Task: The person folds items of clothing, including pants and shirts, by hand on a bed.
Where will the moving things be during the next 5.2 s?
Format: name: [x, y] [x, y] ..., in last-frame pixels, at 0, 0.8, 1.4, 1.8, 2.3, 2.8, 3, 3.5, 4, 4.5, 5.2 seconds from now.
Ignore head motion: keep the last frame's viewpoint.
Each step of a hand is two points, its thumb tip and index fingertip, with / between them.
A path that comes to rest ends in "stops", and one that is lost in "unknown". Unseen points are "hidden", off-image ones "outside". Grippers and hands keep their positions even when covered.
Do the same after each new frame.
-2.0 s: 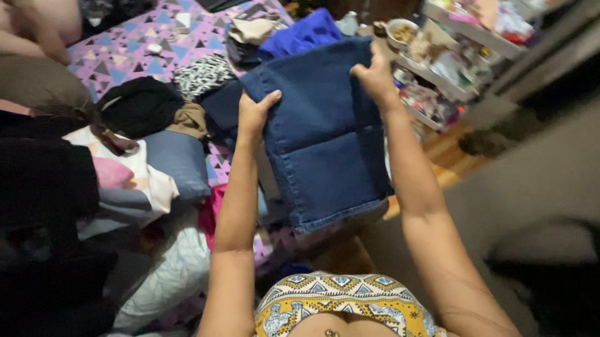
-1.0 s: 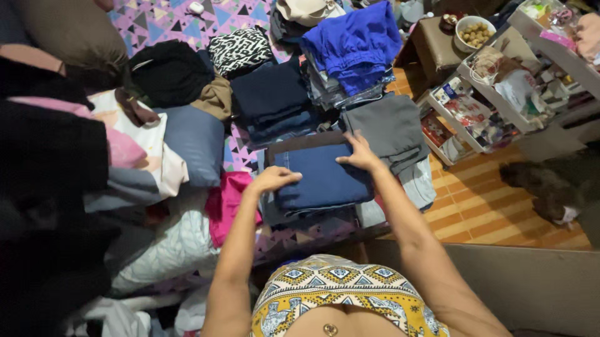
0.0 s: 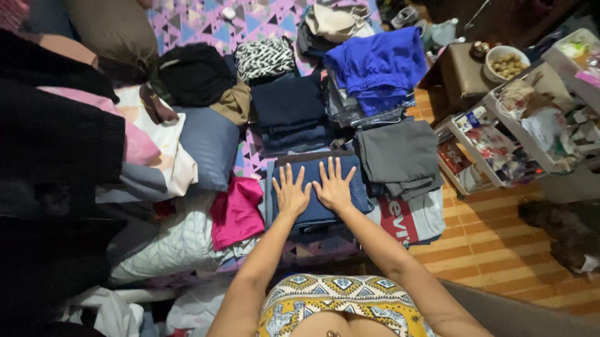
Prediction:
blue denim jeans: [317, 190] [335, 231] stops
black shorts: [194, 74] [194, 74] [207, 66] [205, 76] [341, 113] [420, 232] [429, 278] [421, 326] [412, 319] outside [451, 327]
left hand: [310, 186]/[302, 167] [262, 147]/[252, 129] [208, 89]/[189, 97] [213, 91]/[204, 93] [321, 128]/[327, 120] [404, 230]/[408, 197] [425, 286]/[443, 245] [430, 313]/[448, 266] [449, 280]/[453, 268] [453, 321]/[476, 267] [438, 305]/[457, 279]
right hand: [314, 183]/[323, 163] [271, 133]/[273, 115] [279, 127]/[279, 110] [273, 123]/[280, 113] [374, 108]/[350, 101] [437, 214]/[427, 202] [428, 246]/[424, 230] [422, 283]/[450, 256] [452, 307]/[456, 277] [466, 320]/[482, 284] [497, 314]/[513, 290]

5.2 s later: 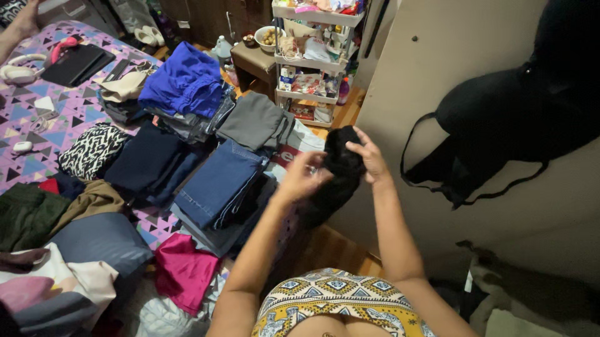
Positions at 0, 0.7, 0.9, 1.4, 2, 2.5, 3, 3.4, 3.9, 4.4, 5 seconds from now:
black shorts: [337, 176] [328, 188] [338, 187] [333, 167] [299, 182] [299, 178] [305, 173] [298, 171] [316, 203] [316, 150] [318, 203]
left hand: [324, 173]/[318, 150] [294, 154]/[299, 149] [315, 178]/[320, 169] [342, 211]/[339, 183] [265, 152]/[254, 143] [252, 144]/[240, 140] [248, 140]/[244, 135] [252, 143]/[246, 133] [296, 154]/[285, 149] [299, 148]/[306, 118] [284, 173]/[289, 169]
right hand: [349, 145]/[348, 128] [347, 155]/[342, 138] [345, 150]/[343, 133] [344, 140]/[355, 127] [344, 148]/[344, 138] [354, 141]/[350, 134] [347, 141]/[352, 125] [340, 151]/[343, 140] [321, 154]/[322, 147] [328, 165]/[331, 146] [343, 165]/[337, 162]

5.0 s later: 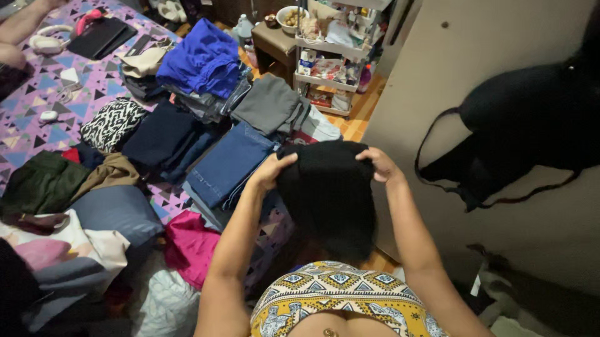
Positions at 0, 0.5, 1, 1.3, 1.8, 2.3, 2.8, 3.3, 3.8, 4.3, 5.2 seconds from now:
black shorts: [328, 192] [319, 182] [303, 163] [283, 159] [243, 132] [236, 97] [222, 65] [206, 64] [198, 62] stops
left hand: [297, 159]/[302, 156] [294, 176]/[296, 170] [277, 166]/[257, 154] [253, 164]/[237, 140] [217, 133]/[196, 127] [219, 111]/[216, 109] [207, 79]/[203, 80] [218, 89]/[202, 79] [213, 100]/[198, 88] [158, 159]/[138, 158] [59, 203]/[73, 212]
right hand: [358, 156]/[352, 153] [341, 160]/[337, 160] [332, 134]/[336, 129] [307, 130]/[303, 112] [272, 92]/[273, 86] [253, 64]/[253, 59] [234, 34]/[235, 27] [211, 79]/[207, 61] [206, 80]/[198, 63] [158, 153]/[144, 142] [109, 210]/[105, 202]

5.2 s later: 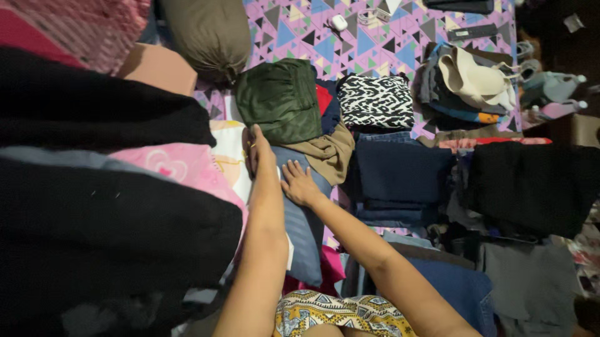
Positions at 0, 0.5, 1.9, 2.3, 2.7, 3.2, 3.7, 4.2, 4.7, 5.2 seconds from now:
olive green shorts: [279, 100] [278, 114] outside outside outside outside outside outside outside outside
left hand: [260, 127]/[259, 137] [296, 106]/[297, 99] outside outside outside outside outside outside outside outside
right hand: [282, 182]/[285, 166] [334, 157]/[326, 153] outside outside outside outside outside outside outside outside

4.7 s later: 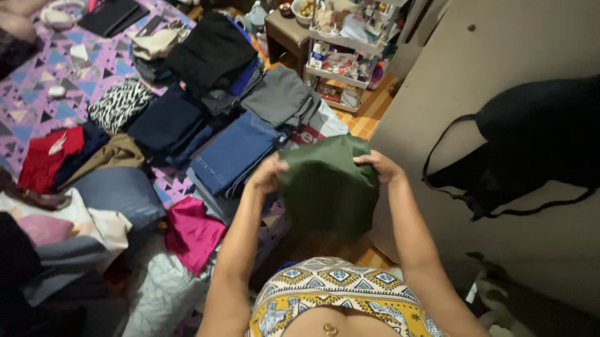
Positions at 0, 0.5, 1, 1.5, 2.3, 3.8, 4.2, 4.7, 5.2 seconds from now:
olive green shorts: [328, 183] [314, 171] [291, 156] [247, 112] [234, 136] [357, 146] [368, 174] [369, 166] [346, 190]
left hand: [288, 169]/[295, 156] [274, 156]/[272, 137] [247, 149]/[237, 126] [198, 109]/[178, 104] [205, 151]/[205, 146] [333, 141]/[329, 117] [323, 147]/[322, 136] [338, 141]/[335, 128] [322, 152]/[313, 141]
right hand: [356, 156]/[347, 152] [356, 149]/[350, 147] [328, 141]/[324, 122] [284, 75]/[285, 69] [274, 116]/[271, 117] [390, 127]/[391, 120] [415, 139]/[424, 134] [436, 135]/[445, 118] [405, 171]/[389, 160]

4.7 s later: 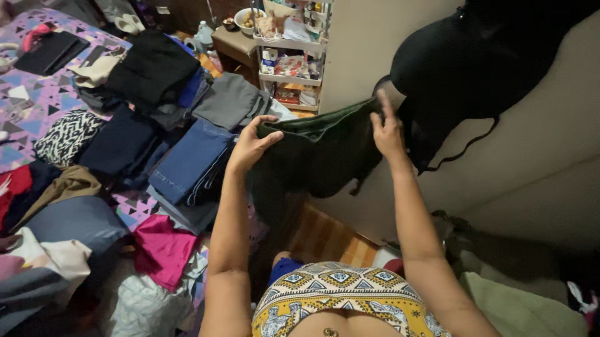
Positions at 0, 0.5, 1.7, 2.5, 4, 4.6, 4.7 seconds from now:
olive green shorts: [317, 154] [301, 182] [301, 181] [308, 157] [285, 174] [212, 118] [201, 112]
left hand: [282, 135]/[277, 123] [269, 148]/[259, 139] [277, 148]/[261, 139] [307, 151]/[294, 124] [244, 167]/[234, 145] [159, 116]/[146, 112] [149, 106]/[137, 106]
right hand: [374, 114]/[378, 96] [354, 154]/[339, 146] [361, 139]/[362, 135] [316, 152]/[313, 127] [313, 144]/[317, 134] [245, 78]/[250, 71] [231, 71]/[237, 68]

